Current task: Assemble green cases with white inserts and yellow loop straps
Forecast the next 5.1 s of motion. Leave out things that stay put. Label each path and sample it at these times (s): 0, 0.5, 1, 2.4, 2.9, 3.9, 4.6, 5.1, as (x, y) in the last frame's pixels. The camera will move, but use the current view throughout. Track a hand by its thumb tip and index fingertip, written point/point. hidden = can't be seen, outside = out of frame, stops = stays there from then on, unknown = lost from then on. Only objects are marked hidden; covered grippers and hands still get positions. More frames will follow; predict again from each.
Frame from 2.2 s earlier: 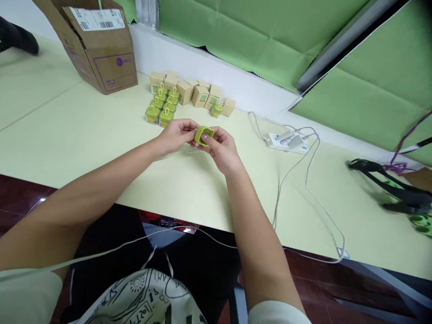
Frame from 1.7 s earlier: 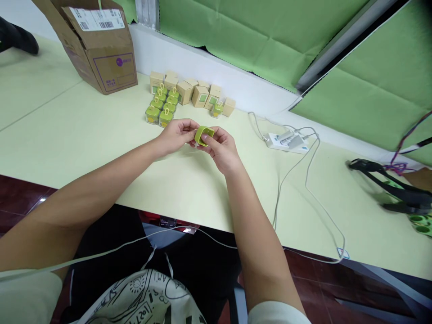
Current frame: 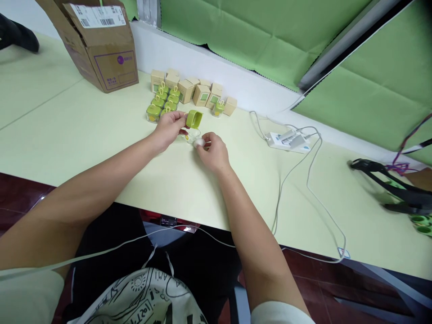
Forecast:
green case lid with yellow loop: (194, 119) (194, 124) (195, 126) (197, 130) (201, 136) (194, 122) (195, 124) (197, 126)
white insert: (199, 142) (210, 138) (216, 137) (210, 138) (209, 135) (209, 127) (206, 128) (205, 128)
left hand: (193, 114)/(189, 122) (192, 119)/(191, 125) (191, 122)/(191, 127) (193, 126)/(193, 130) (197, 130)/(197, 133) (192, 114)/(191, 122) (194, 115)/(191, 124) (197, 116)/(191, 124)
right hand: (197, 146)/(200, 141) (209, 137)/(209, 131) (217, 139)/(219, 131) (209, 137)/(213, 135) (202, 140)/(207, 137) (206, 125)/(212, 121) (200, 126)/(208, 123) (198, 128)/(207, 124)

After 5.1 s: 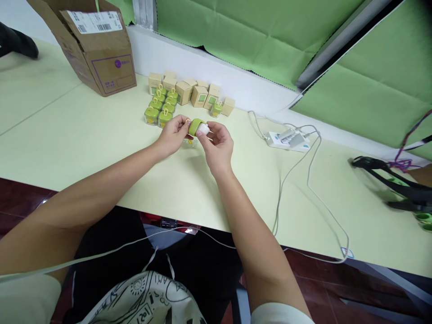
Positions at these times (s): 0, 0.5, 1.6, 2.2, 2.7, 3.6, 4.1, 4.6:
right hand: (196, 129)/(205, 125) (196, 131)/(207, 127) (197, 130)/(208, 127) (199, 130)/(207, 126) (197, 131)/(205, 126) (205, 128)/(209, 123) (209, 124)/(210, 122) (205, 126)/(209, 123)

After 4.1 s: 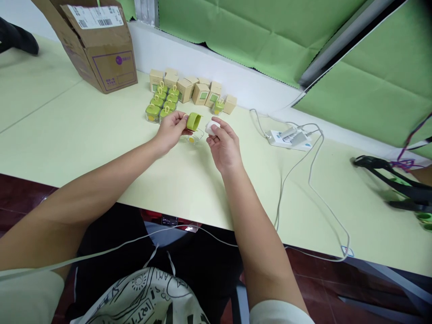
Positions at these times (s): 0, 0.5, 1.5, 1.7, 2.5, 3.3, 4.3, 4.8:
white insert: (213, 128) (207, 126) (203, 127) (202, 127) (206, 126) (205, 127) stops
left hand: (191, 113)/(188, 121) (194, 115)/(190, 123) (193, 115)/(189, 122) (191, 118)/(190, 123) (199, 112)/(195, 123) (203, 116)/(200, 119) (201, 118)/(201, 119) (202, 120)/(202, 124)
right hand: (210, 122)/(211, 119) (207, 124)/(210, 121) (201, 128)/(204, 122) (200, 129)/(202, 122) (202, 128)/(208, 125) (203, 128)/(205, 122) (202, 129)/(205, 122) (201, 129)/(201, 123)

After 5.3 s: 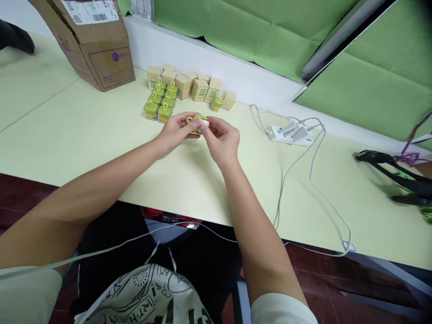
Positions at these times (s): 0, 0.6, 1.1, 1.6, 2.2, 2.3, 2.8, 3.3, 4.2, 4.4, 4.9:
left hand: (203, 118)/(203, 119) (203, 115)/(202, 123) (203, 114)/(203, 121) (203, 116)/(203, 122) (203, 113)/(201, 120) (202, 113)/(200, 120) (195, 106)/(199, 119) (197, 106)/(198, 118) (200, 116)/(200, 110) (201, 120)/(201, 112) (200, 122)/(199, 118)
right hand: (199, 125)/(201, 120) (197, 123)/(199, 127) (197, 122)/(196, 125) (197, 124)/(203, 122) (196, 124)/(203, 117) (198, 123)/(203, 116) (203, 121)/(204, 120) (203, 119)/(201, 123) (210, 108)/(198, 123) (211, 108)/(198, 121) (216, 108)/(198, 121)

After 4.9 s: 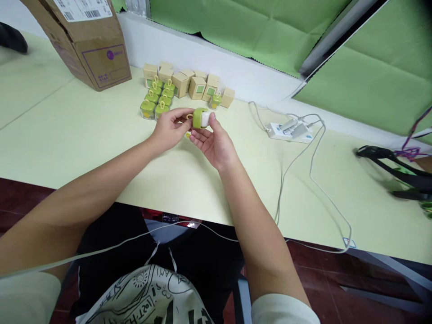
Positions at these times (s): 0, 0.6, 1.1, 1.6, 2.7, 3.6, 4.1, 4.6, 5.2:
white insert: (205, 119) (203, 121) (208, 119) (204, 119) (202, 121) (201, 121) (201, 122) (195, 126) (195, 125)
left hand: (197, 120)/(196, 116) (194, 121)/(191, 125) (200, 121)/(194, 126) (194, 122)/(190, 125) (199, 119)/(201, 112) (199, 131)/(201, 107) (206, 123)/(203, 110) (206, 138)/(208, 115) (200, 139)/(209, 115)
right hand: (213, 105)/(195, 119) (211, 107)/(195, 121) (216, 104)/(199, 119) (214, 106)/(197, 117) (194, 124)/(199, 112) (196, 128)/(199, 107) (197, 120)/(200, 110) (198, 124)/(210, 107) (211, 110)/(206, 122)

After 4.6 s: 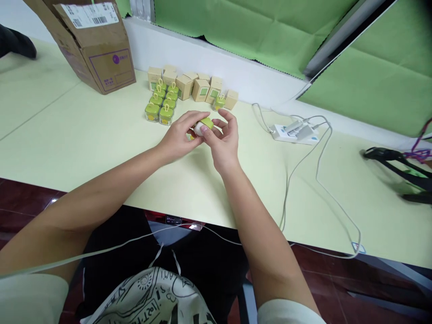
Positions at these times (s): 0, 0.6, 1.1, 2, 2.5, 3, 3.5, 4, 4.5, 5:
green case lid with yellow loop: (207, 124) (208, 127) (207, 128) (218, 124) (219, 125) (221, 124) (214, 125) (221, 124) (216, 126) (203, 133)
white insert: (199, 129) (200, 128) (199, 128) (211, 126) (212, 126) (214, 125) (208, 125) (214, 125) (210, 128) hidden
left hand: (211, 141)/(213, 118) (205, 142)/(213, 118) (211, 131)/(210, 129) (206, 132)/(205, 122) (211, 133)/(212, 123) (212, 132)/(211, 125) (205, 133)/(205, 123) (210, 134)/(210, 126) (198, 139)/(195, 114) (204, 146)/(205, 133)
right hand: (203, 127)/(214, 110) (216, 113)/(211, 125) (213, 121)/(212, 126) (227, 117)/(223, 124) (227, 118)/(224, 125) (230, 118)/(226, 124) (225, 118)/(221, 123) (230, 118)/(225, 123) (225, 116)/(223, 124) (207, 123)/(208, 130)

